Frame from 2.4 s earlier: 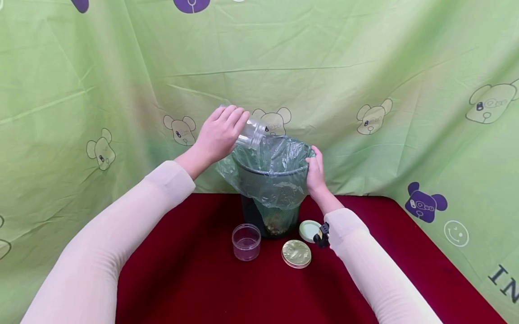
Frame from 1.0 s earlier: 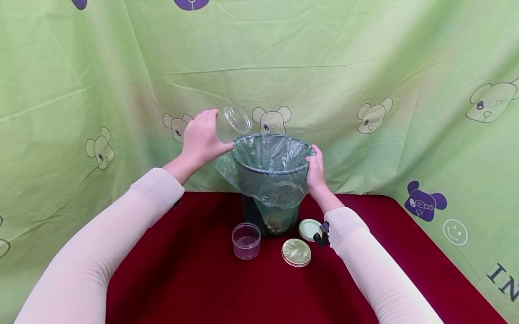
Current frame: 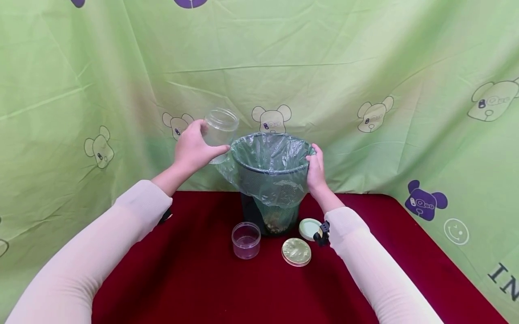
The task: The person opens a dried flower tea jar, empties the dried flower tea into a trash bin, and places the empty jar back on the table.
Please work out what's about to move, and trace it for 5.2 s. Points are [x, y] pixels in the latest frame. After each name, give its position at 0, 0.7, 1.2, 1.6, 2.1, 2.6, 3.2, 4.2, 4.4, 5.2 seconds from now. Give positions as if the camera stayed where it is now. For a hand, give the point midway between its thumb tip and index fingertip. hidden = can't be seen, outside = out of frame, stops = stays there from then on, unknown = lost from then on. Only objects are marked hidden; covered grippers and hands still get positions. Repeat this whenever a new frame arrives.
tall clear glass jar: [217, 136] [214, 146] [214, 154] [218, 160] [223, 172] [236, 189] [252, 216] [266, 242] [268, 245] [277, 252]
left hand: [222, 136] [219, 148] [219, 154] [223, 160] [228, 172] [240, 188] [258, 217] [272, 244] [274, 247] [283, 254]

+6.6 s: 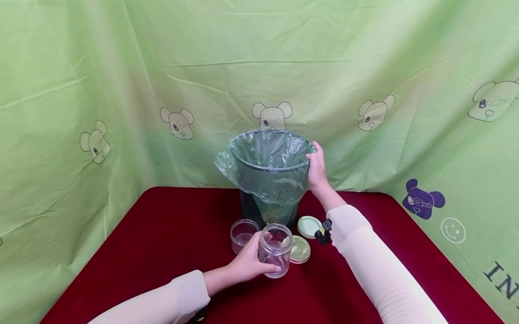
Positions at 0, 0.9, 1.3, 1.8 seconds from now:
left hand: [281, 253] [281, 249] [276, 241] [253, 213]
right hand: [318, 148] [320, 145] [322, 141] [330, 138]

